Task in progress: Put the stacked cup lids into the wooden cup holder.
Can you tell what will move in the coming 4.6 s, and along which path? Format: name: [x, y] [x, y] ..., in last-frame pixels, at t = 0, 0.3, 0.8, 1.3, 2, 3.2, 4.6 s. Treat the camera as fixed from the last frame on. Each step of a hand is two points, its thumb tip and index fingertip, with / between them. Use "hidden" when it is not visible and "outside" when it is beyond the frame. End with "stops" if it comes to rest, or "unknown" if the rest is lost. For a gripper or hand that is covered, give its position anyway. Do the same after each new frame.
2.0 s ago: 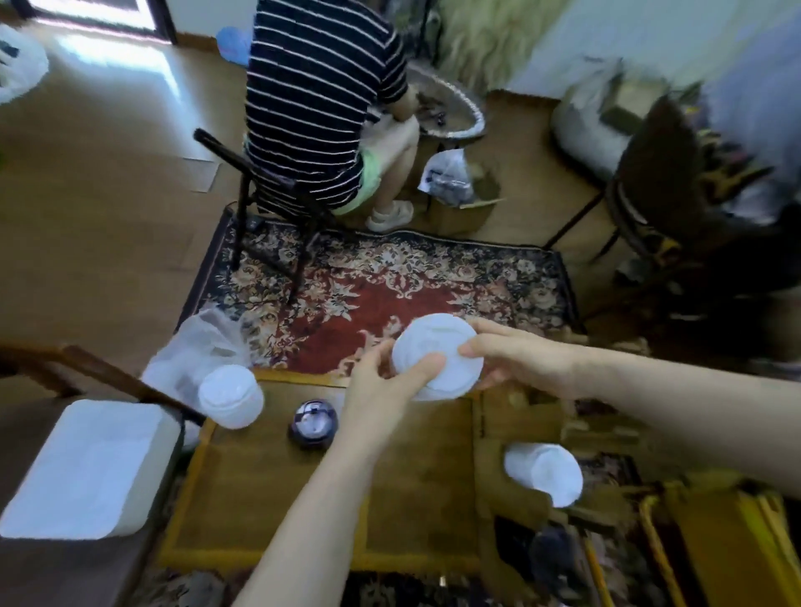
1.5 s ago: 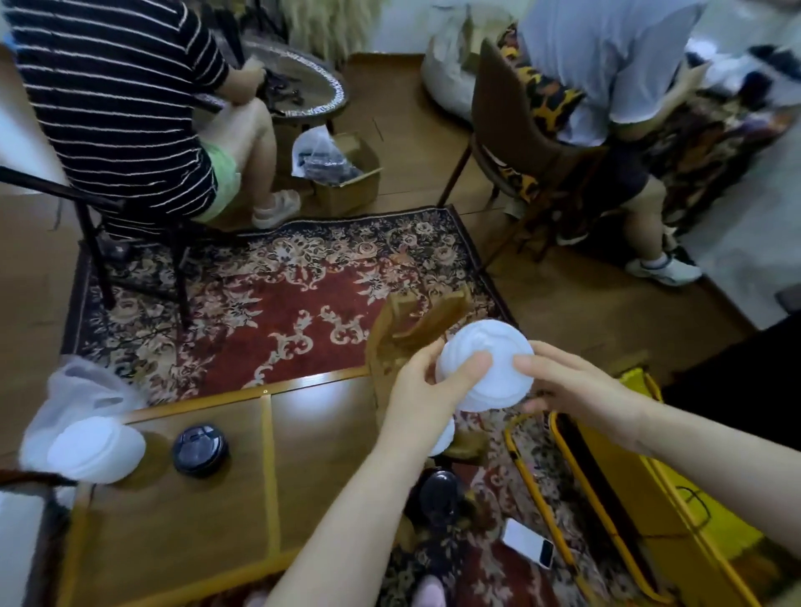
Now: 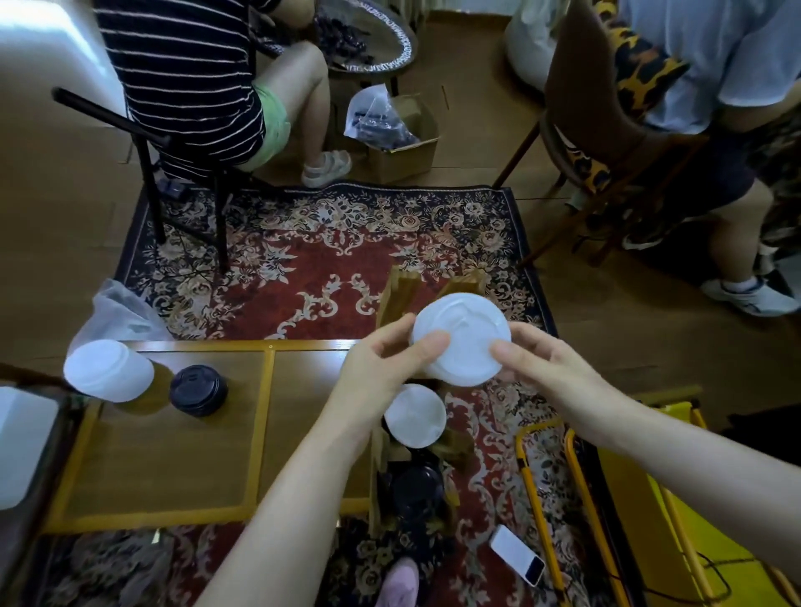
stack of white cup lids: [461, 338] [448, 304] [438, 321] [436, 323] [430, 333] [419, 343] [407, 337]
left hand: [444, 342]/[445, 323] [431, 298]/[424, 291] [423, 313]/[421, 308] [423, 310]/[419, 309] [418, 319]/[415, 314] [411, 334]/[398, 328] [378, 335]/[382, 317]
right hand: [492, 349]/[475, 334] [475, 311]/[459, 303] [453, 321]/[446, 316] [448, 326]/[448, 319] [444, 336]/[446, 327] [438, 344]/[438, 332] [498, 350]/[488, 333]

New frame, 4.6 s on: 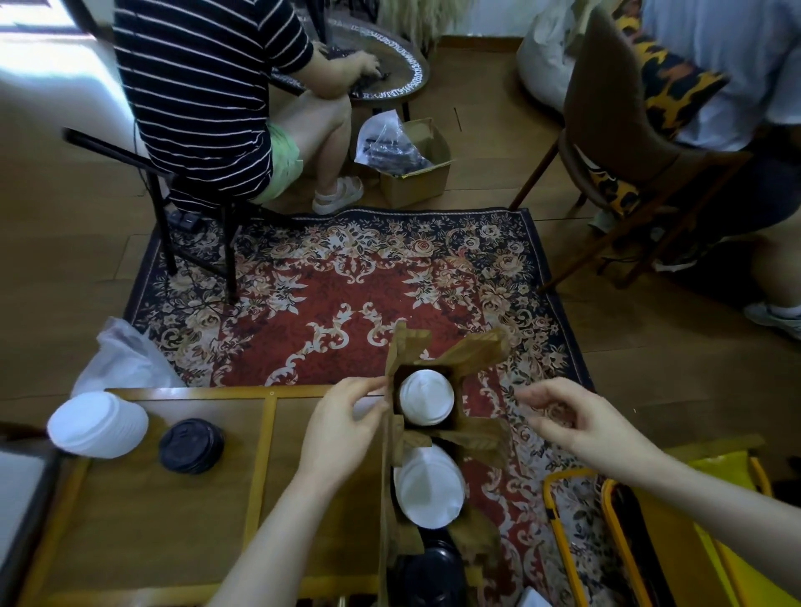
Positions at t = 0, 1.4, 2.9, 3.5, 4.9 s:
stack of translucent white cup lids: [98, 426] [98, 426] [98, 426] [98, 426] [117, 431]
stack of black cup lids: [190, 446] [190, 446] [188, 451] [178, 466] [178, 466]
left hand: [384, 398]/[389, 376] [66, 467]/[67, 421] [160, 461]/[190, 434] [23, 461]/[34, 446] [96, 425]/[111, 405]
right hand: [526, 419]/[513, 398] [102, 560]/[102, 480] [185, 451]/[205, 438] [143, 435]/[172, 420] [105, 426]/[151, 405]

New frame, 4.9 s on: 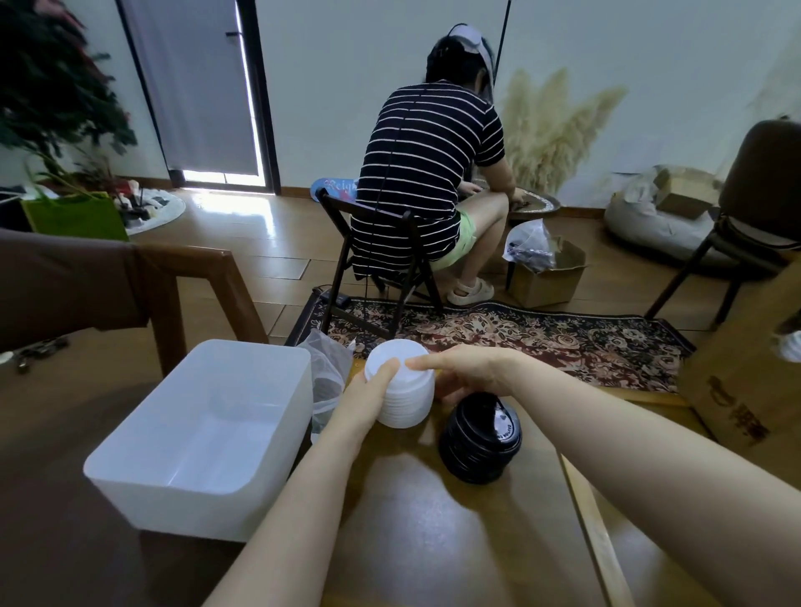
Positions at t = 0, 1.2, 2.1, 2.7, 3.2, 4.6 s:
stack of translucent white cup lids: [400, 382] [667, 531] outside outside outside outside
left hand: [396, 358]/[383, 360] [678, 585]/[626, 456] outside outside outside outside
right hand: [404, 362]/[418, 372] [682, 596]/[676, 472] outside outside outside outside

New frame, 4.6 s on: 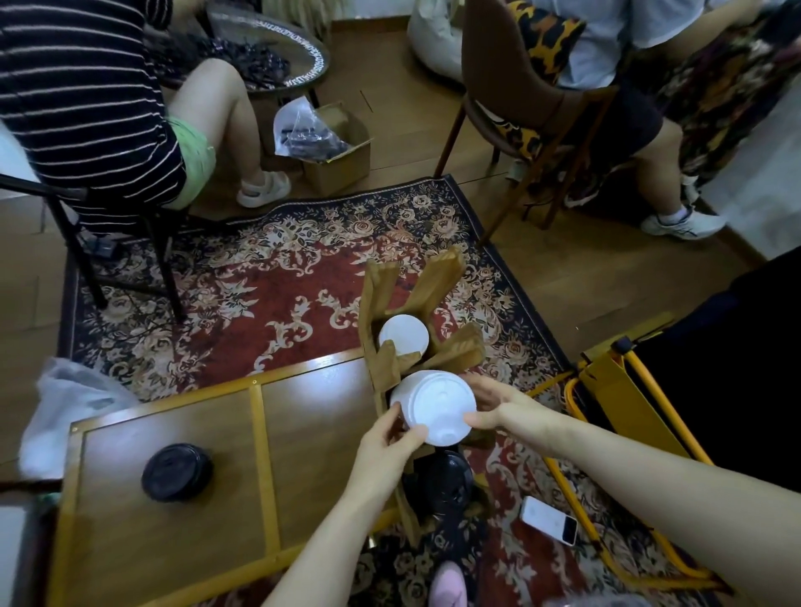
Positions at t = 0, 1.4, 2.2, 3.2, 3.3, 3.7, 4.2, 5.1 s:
stack of black cup lids: [176, 472] [176, 472] [176, 472] [187, 518] [192, 523] [328, 538] [452, 504] [449, 486]
left hand: [426, 425]/[406, 399] [396, 429]/[374, 379] [122, 480]/[102, 469] [187, 556]/[167, 496] [191, 562]/[168, 507] [305, 551]/[317, 504] [443, 507]/[442, 480] [436, 479]/[427, 452]
right hand: [461, 418]/[452, 380] [476, 406]/[474, 357] [171, 476]/[201, 435] [201, 524]/[198, 470] [205, 524]/[203, 469] [325, 544]/[328, 504] [465, 497]/[460, 472] [469, 505]/[470, 456]

